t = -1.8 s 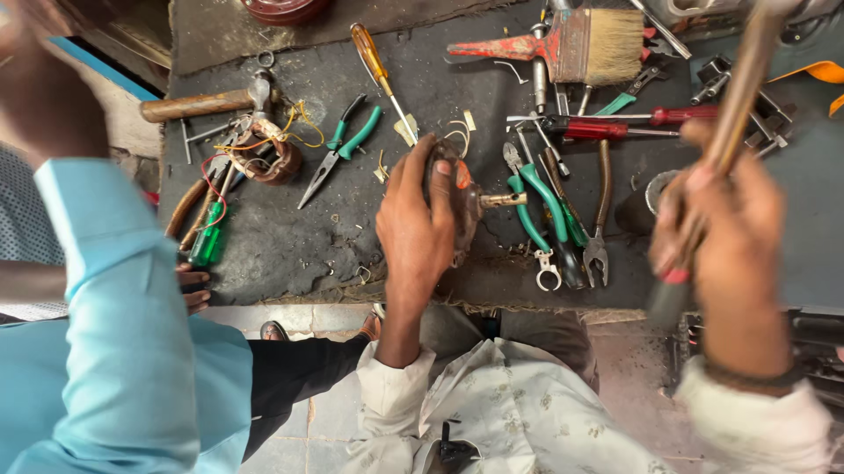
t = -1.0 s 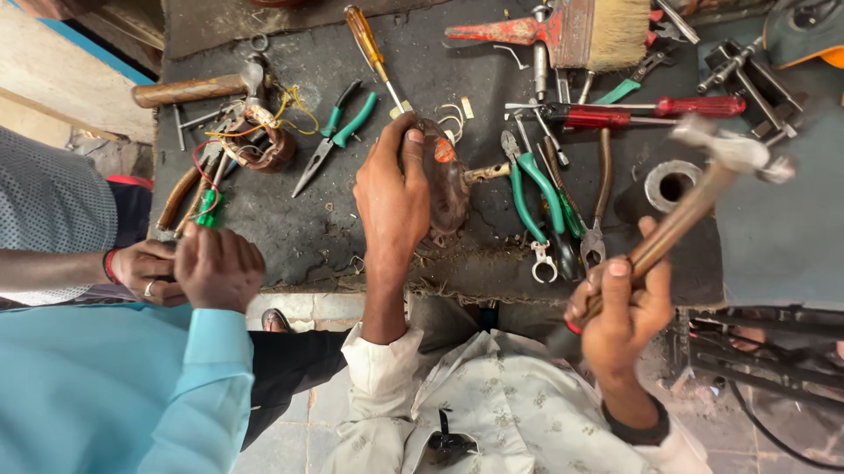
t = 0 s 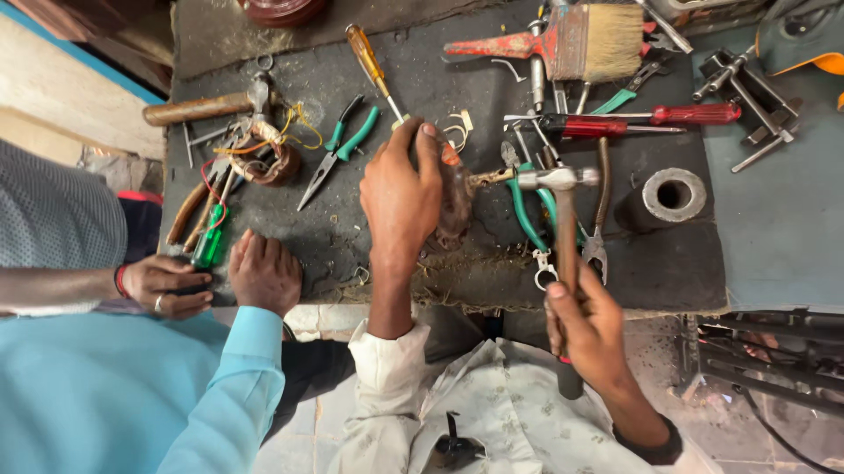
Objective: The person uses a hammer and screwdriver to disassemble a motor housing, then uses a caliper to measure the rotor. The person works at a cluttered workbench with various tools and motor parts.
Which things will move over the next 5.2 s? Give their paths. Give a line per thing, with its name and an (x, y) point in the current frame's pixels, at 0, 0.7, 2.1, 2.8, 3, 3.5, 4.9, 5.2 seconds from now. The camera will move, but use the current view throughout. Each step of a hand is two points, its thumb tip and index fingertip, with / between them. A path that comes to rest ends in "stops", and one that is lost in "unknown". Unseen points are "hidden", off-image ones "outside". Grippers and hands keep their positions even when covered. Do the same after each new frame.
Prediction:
ball-peen hammer with red-banded grip: (567, 250) (571, 236) (560, 259) (729, 235) (556, 238) (551, 243) (545, 245) (700, 236)
left hand: (425, 130)/(417, 123) (428, 120)/(419, 117) (416, 116)/(414, 123) (419, 119)/(417, 122) (420, 118)/(415, 121) (412, 123)/(408, 124) (410, 122)/(405, 127) (400, 124)/(401, 127)
right hand: (554, 285)/(558, 242) (561, 270)/(577, 230) (551, 280)/(554, 246) (668, 245)/(691, 219) (558, 264)/(562, 236) (530, 282)/(542, 245) (525, 282)/(534, 249) (630, 264)/(660, 230)

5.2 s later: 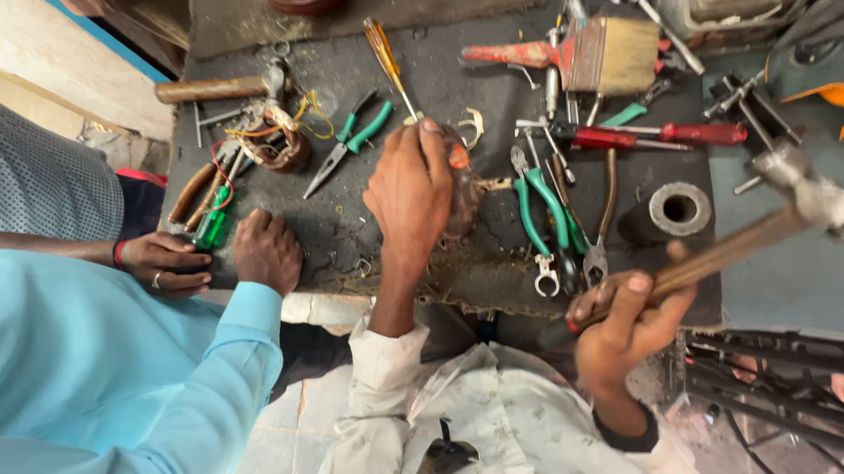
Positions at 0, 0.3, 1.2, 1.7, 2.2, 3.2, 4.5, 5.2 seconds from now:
ball-peen hammer with red-banded grip: (705, 261) (631, 257) (755, 196) (712, 214) stops
brown motor cover with orange label: (462, 187) (463, 188) (464, 198) (453, 203) (432, 215) (471, 164) (588, 148) (588, 153)
motor housing with stator and shaft: (448, 188) (451, 189) (451, 199) (437, 204) (419, 218) (470, 248) (473, 224) (473, 222)
left hand: (429, 126)/(427, 130) (430, 130)/(429, 131) (445, 146)/(430, 134) (444, 164)/(421, 151) (398, 181)/(391, 169) (398, 137)/(397, 118) (495, 277)/(462, 181) (492, 273)/(467, 186)
right hand: (636, 282)/(666, 252) (591, 290)/(604, 258) (734, 223)/(761, 205) (650, 224)/(650, 209) (477, 217)/(481, 185) (504, 156)/(515, 107) (571, 204)/(568, 188) (546, 253)/(549, 243)

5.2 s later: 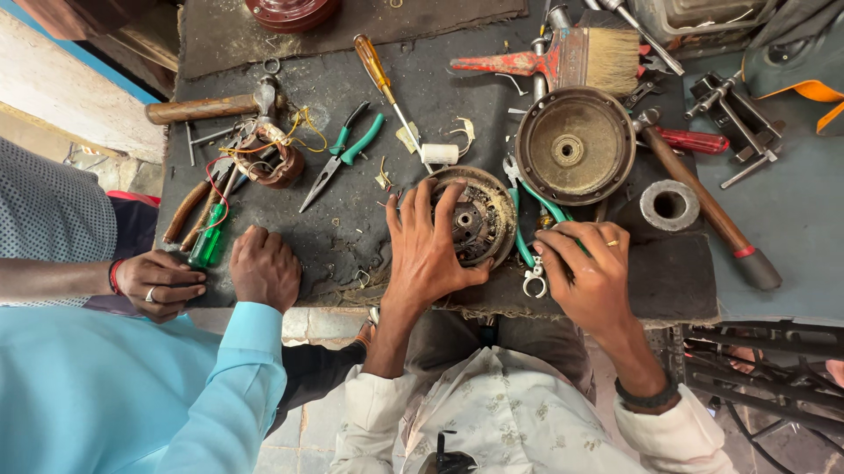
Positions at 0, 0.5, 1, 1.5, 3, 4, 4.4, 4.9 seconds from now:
ball-peen hammer with red-banded grip: (707, 200) (707, 200) (705, 191) (660, 250) (575, 241) (753, 235) (739, 242) (740, 241)
metal rotor ring: (466, 217) (463, 207) (461, 210) (463, 210) (462, 219) (519, 170) (576, 136) (585, 137)
left hand: (487, 268)/(456, 183) (480, 251)/(439, 155) (476, 251)/(438, 159) (479, 251)/(435, 157) (480, 267)/(445, 181) (537, 240)/(506, 109) (560, 198)/(584, 72) (574, 179)/(615, 84)
right hand: (539, 245)/(541, 235) (574, 237)/(581, 229) (705, 202)/(715, 188) (652, 275)/(667, 237) (580, 259)/(588, 219) (738, 262)/(766, 242) (723, 262)/(745, 241) (723, 262)/(745, 242)

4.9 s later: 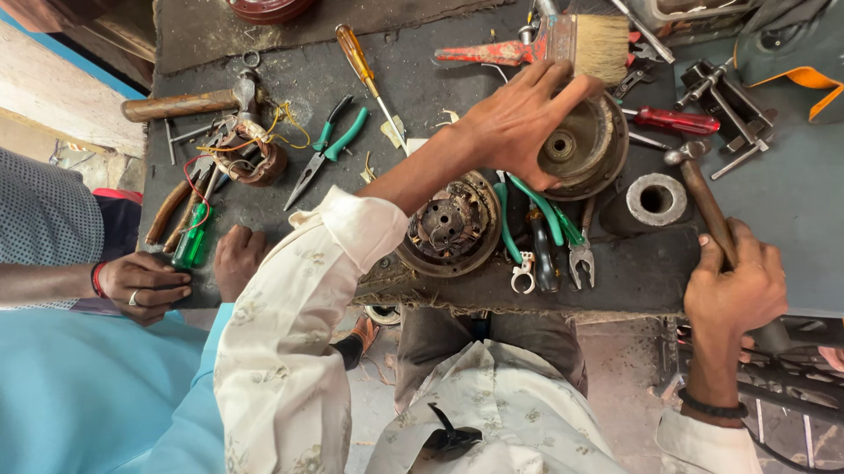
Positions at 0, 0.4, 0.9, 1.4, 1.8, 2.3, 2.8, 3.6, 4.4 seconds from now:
motor housing with stator and shaft: (446, 224) (446, 224) (446, 224) (446, 224) (438, 220) (440, 219) (437, 220) (436, 219) (301, 162)
left hand: (555, 177)/(592, 80) (558, 182)/(602, 90) (558, 193)/(592, 89) (444, 196)/(439, 155) (436, 234)/(445, 212) (450, 232)/(439, 211) (456, 230)/(427, 220) (428, 213)/(435, 200) (357, 161)/(361, 151)

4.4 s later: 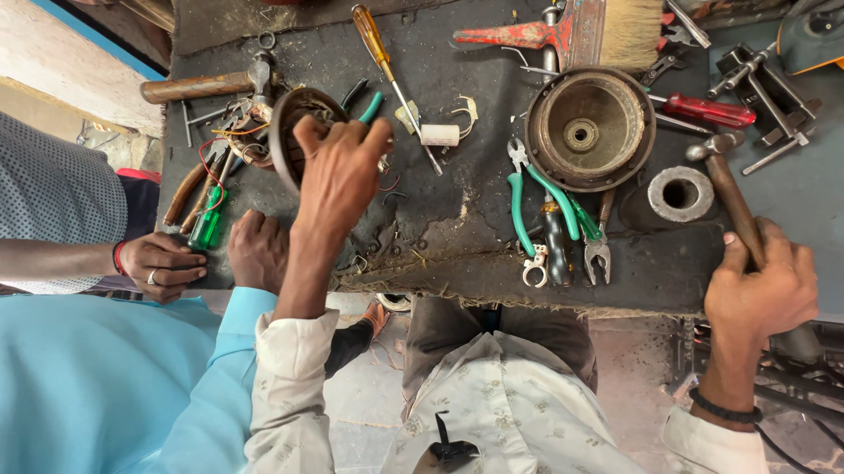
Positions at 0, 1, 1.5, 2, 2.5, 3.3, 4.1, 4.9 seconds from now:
ball-peen hammer with red-banded grip: (748, 233) (648, 208) (489, 190) (459, 202) (461, 209) (496, 211) (467, 225) (458, 229)
motor housing with stator and shaft: (320, 142) (394, 142) (394, 141) (402, 148) (402, 147) (388, 145) (351, 131) (357, 117)
left hand: (377, 143)/(383, 133) (437, 169)/(432, 175) (444, 165)/(443, 174) (454, 185)/(467, 166) (454, 189)/(463, 171) (436, 167)/(433, 176) (406, 98)/(398, 80) (407, 87)/(406, 74)
right hand: (731, 261)/(752, 242) (631, 236)/(644, 203) (492, 208)/(508, 165) (466, 222)/(468, 178) (468, 233)/(469, 192) (490, 236)/(510, 202) (463, 258)/(467, 215) (457, 250)/(451, 227)

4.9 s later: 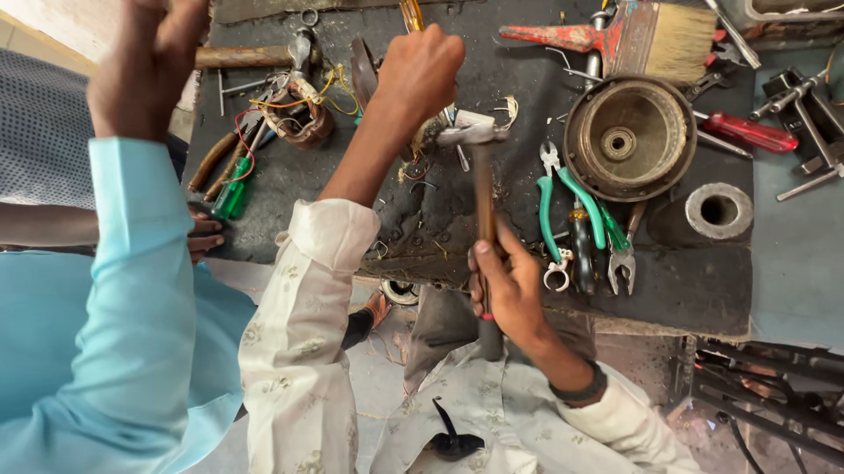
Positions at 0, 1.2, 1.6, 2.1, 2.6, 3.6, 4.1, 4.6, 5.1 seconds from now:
ball-peen hammer with red-banded grip: (485, 224) (536, 229) (541, 230) (539, 225) (537, 233) (509, 258) (514, 254) (528, 261) (527, 266)
motor housing with stator and shaft: (389, 105) (386, 103) (371, 97) (372, 132) (419, 134) (395, 137) (406, 146) (426, 156) (444, 164)
left hand: (445, 80)/(446, 66) (446, 129)/(444, 118) (438, 128)/(437, 123) (434, 120)/(445, 108) (413, 76)/(413, 68) (407, 97)/(407, 83) (415, 103)/(411, 93) (421, 108)/(420, 91) (442, 115)/(435, 101)
right hand: (484, 245)/(477, 222) (529, 259)/(537, 213) (534, 259)/(543, 213) (531, 257)/(542, 210) (527, 259)/(559, 213) (507, 284)/(516, 236) (510, 279)/(523, 230) (525, 284)/(547, 237) (526, 294)/(541, 250)

